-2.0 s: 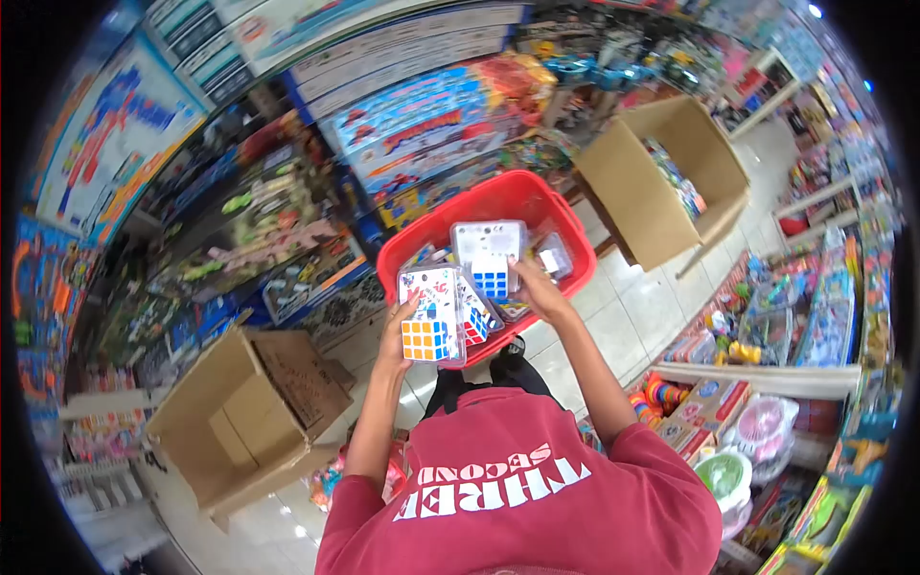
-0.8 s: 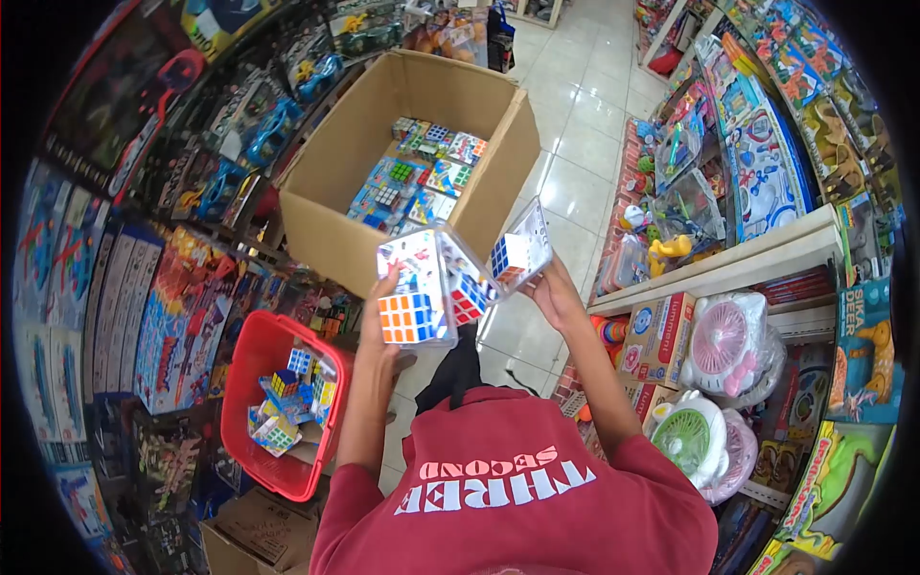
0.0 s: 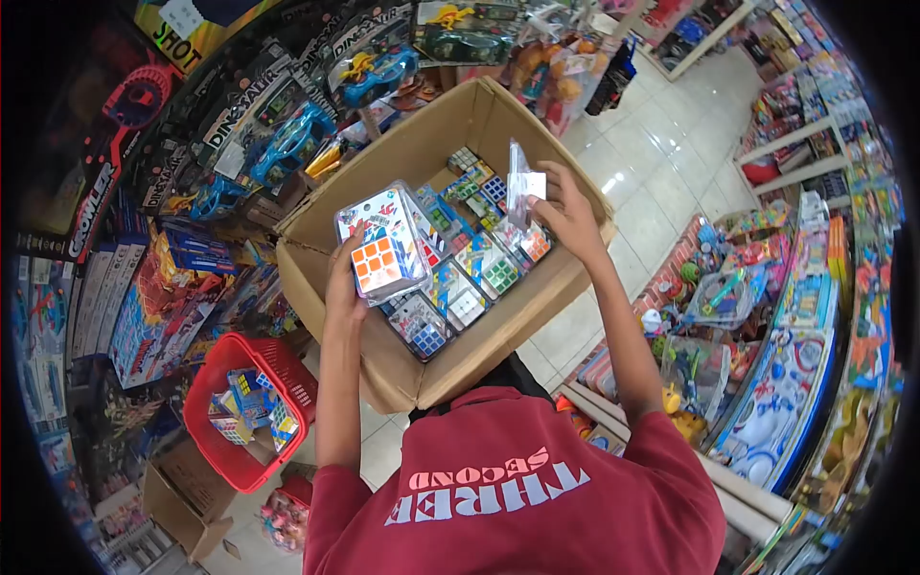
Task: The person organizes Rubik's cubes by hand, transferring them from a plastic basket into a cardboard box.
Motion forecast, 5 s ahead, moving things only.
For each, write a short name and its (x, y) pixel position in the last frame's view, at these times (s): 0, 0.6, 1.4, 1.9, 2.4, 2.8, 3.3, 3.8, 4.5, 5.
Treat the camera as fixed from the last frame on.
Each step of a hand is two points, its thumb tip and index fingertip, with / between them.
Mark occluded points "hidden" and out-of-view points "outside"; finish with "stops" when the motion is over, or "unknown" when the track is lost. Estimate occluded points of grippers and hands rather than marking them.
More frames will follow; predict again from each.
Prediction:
packaged Rubik's cube with orange face: (382, 246) (405, 226) (406, 236) (406, 236) (406, 238) (409, 237) (408, 236) (407, 234) (389, 217) (378, 225)
packaged Rubik's cube with red face: (427, 241) hidden hidden hidden hidden hidden hidden hidden (417, 189) (411, 173)
packaged Rubik's cube with green face: (523, 188) (475, 185) (488, 200) (490, 201) (488, 199) (489, 193) (490, 194) (489, 195) hidden hidden
left hand: (358, 232)/(372, 226) (385, 216)/(391, 212) (386, 227)/(392, 223) (386, 226)/(392, 223) (388, 227)/(394, 224) (391, 224)/(397, 222) (390, 227)/(396, 225) (387, 223)/(393, 222) (366, 213)/(378, 204) (354, 222)/(363, 215)
right hand: (530, 202)/(537, 171) (479, 178)/(454, 165) (498, 197)/(485, 201) (503, 199)/(490, 200) (501, 197)/(481, 196) (498, 238)/(481, 222) (499, 236)/(487, 213) (469, 209)/(471, 203) (443, 199)/(426, 190) (436, 151)/(427, 152)

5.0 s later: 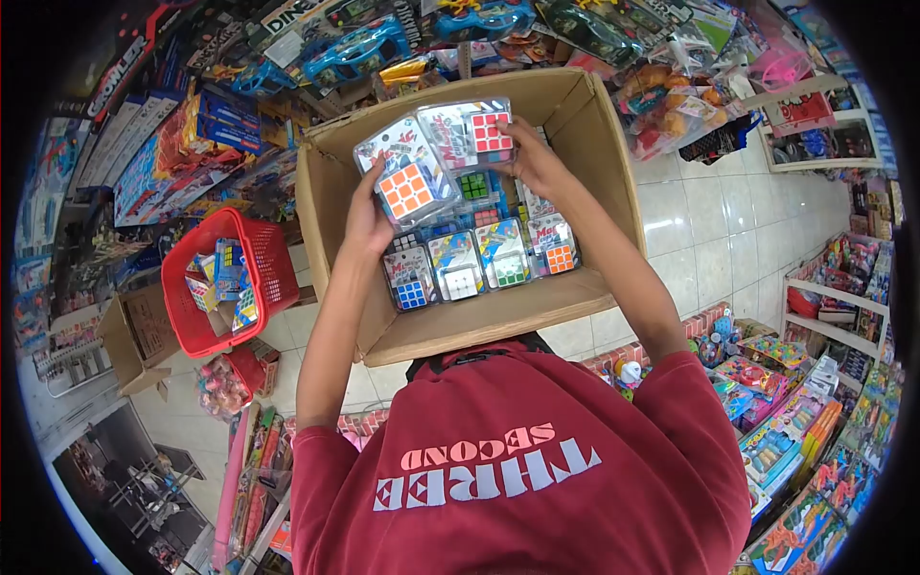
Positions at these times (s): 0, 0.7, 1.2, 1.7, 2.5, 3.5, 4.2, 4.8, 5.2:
packaged Rubik's cube with orange face: (407, 174) (339, 173) (333, 171) (336, 170) (336, 172) (425, 166) (427, 168) (410, 168) (398, 171)
packaged Rubik's cube with red face: (467, 134) (390, 225) (390, 232) (391, 234) (388, 228) (396, 230) stops
left hand: (382, 161)/(398, 155) (329, 158)/(341, 168) (316, 156)/(332, 157) (318, 157)/(333, 156) (320, 156)/(335, 157) (402, 160)/(400, 157) (387, 172)/(392, 163) (400, 208)/(396, 210) (404, 207)/(397, 209)
right hand: (502, 126)/(494, 120) (395, 222)/(389, 200) (390, 225)/(393, 208) (398, 239)/(399, 213) (397, 230)/(401, 210) (429, 195)/(423, 154) (425, 185)/(417, 152) (407, 185)/(396, 164) (401, 181)/(388, 169)

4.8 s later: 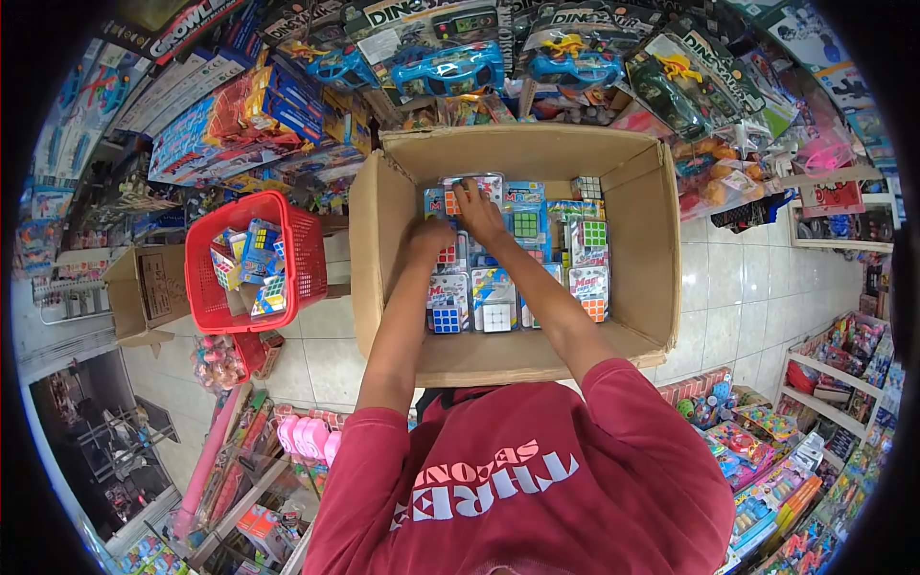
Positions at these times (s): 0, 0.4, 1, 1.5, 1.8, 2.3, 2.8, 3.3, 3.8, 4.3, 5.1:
packaged Rubik's cube with orange face: (470, 196) (458, 195) (450, 200) (447, 200) (446, 201) (447, 201) (444, 202) (442, 201) (450, 203) stops
left hand: (450, 232)/(445, 232) (455, 232)/(446, 231) (454, 232)/(449, 233) (455, 238)/(446, 235) (452, 240)/(444, 236) (453, 241)/(446, 238) (455, 241)/(446, 239) (452, 238)/(445, 239) (443, 228)/(440, 219) (447, 234)/(445, 224) (440, 219)/(436, 208)
right hand: (463, 211)/(457, 188) (458, 206)/(449, 191) (442, 218)/(441, 192) (440, 219)/(437, 184) (441, 220)/(437, 188) (437, 221)/(433, 189) (444, 218)/(436, 186) (444, 208)/(426, 185) (469, 214)/(474, 187) (463, 217)/(463, 186) (475, 207)/(480, 187)

